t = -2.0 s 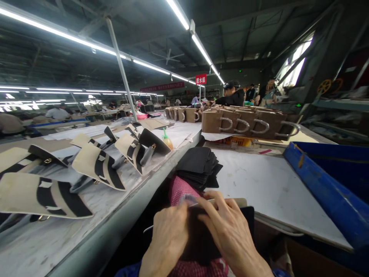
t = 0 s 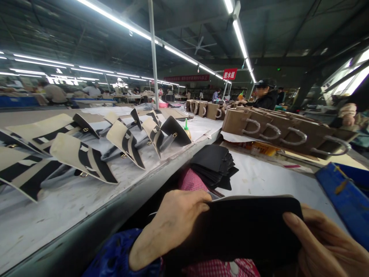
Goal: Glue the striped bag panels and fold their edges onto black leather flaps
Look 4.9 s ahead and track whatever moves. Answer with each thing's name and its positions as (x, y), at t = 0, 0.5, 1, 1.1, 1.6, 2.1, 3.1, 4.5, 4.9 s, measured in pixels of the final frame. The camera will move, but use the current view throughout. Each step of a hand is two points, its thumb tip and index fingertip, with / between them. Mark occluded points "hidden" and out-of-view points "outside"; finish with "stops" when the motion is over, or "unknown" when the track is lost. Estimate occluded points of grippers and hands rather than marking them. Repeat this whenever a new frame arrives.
black leather flap with gold buckle and wrapped handle: (239, 229) (244, 222) (236, 220) (234, 221) (227, 216) (236, 220) (240, 228) (212, 223) (205, 225)
left hand: (205, 203)/(215, 207) (200, 190)/(209, 192) (211, 202)/(221, 201) (214, 205)/(223, 206) (212, 203)/(220, 200) (218, 207)/(223, 211) (232, 206)/(235, 219) (196, 191)/(199, 184) (193, 186)/(194, 187)

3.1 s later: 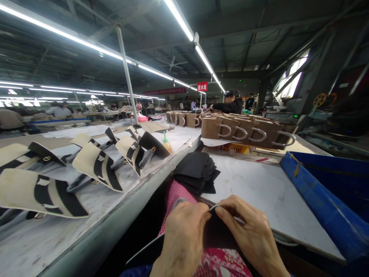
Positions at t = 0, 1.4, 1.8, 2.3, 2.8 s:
black leather flap with gold buckle and wrapped handle: (210, 231) (189, 233) (183, 237) (182, 240) (179, 244)
left hand: (203, 211)/(209, 223) (171, 204)/(175, 196) (169, 199)/(171, 201) (171, 205)/(169, 212) (167, 204)/(164, 211)
right hand: (216, 208)/(217, 214) (200, 208)/(203, 211) (189, 215)/(193, 206) (191, 206)/(194, 216) (177, 215)/(182, 217)

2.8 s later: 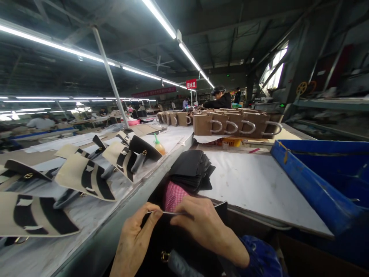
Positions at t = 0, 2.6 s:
left hand: (161, 208)/(160, 215) (153, 195)/(154, 189)

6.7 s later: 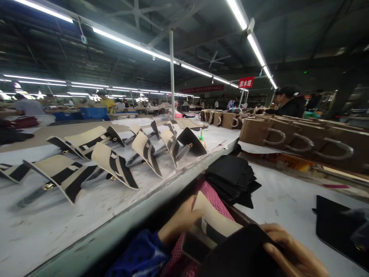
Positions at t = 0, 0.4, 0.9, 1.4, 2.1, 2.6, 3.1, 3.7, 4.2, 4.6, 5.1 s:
cream and black striped bag panel: (208, 227) (219, 214) (246, 222) (227, 223) (224, 250) (224, 258) (225, 252) (226, 245) (236, 248) (228, 236) (223, 216)
plain black leather lining piece: hidden (224, 252) (228, 258) (225, 259) (227, 263) (225, 266) (227, 260) (229, 250) (243, 256) (232, 242) (222, 230)
left hand: (206, 212)/(205, 204) (208, 214)/(212, 215) (220, 225)/(224, 217) (219, 240)/(226, 215) (217, 250)/(236, 227) (217, 231)/(224, 227) (202, 228)/(207, 214) (201, 225)/(210, 218) (213, 248)/(229, 238) (205, 228)/(215, 212) (200, 212)/(204, 208)

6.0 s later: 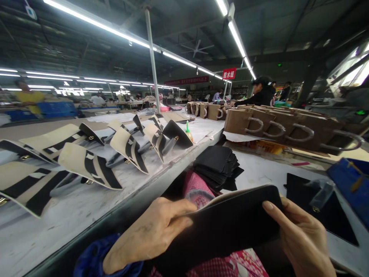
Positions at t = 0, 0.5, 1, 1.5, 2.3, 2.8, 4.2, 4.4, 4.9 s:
cream and black striped bag panel: (225, 212) (236, 199) (241, 199) (233, 221) (237, 214) (239, 212) (240, 218) (241, 219) (222, 226)
plain black leather lining piece: (228, 229) (236, 213) (239, 215) (236, 225) (239, 218) (241, 215) (242, 221) (242, 223) (219, 227)
left hand: (187, 216)/(199, 219) (190, 200)/(198, 202) (206, 210)/(220, 206) (212, 212)/(225, 200) (217, 202)/(226, 191) (220, 195)/(233, 191) (226, 201)/(232, 210) (227, 203)/(232, 213) (227, 196)/(224, 202)

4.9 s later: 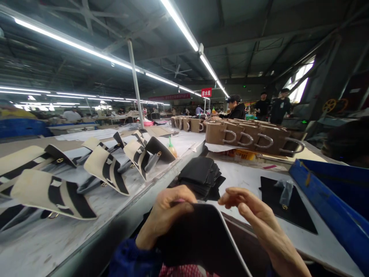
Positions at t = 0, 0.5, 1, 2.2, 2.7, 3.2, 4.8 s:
cream and black striped bag panel: (196, 237) (166, 243) (181, 240) (168, 219) (168, 226) (175, 227) (173, 238)
right hand: (233, 202)/(221, 195) (199, 214)/(201, 217) (205, 212)/(206, 217) (185, 201)/(188, 195) (181, 208)/(188, 215) (192, 201)/(194, 210) (204, 231)/(207, 221)

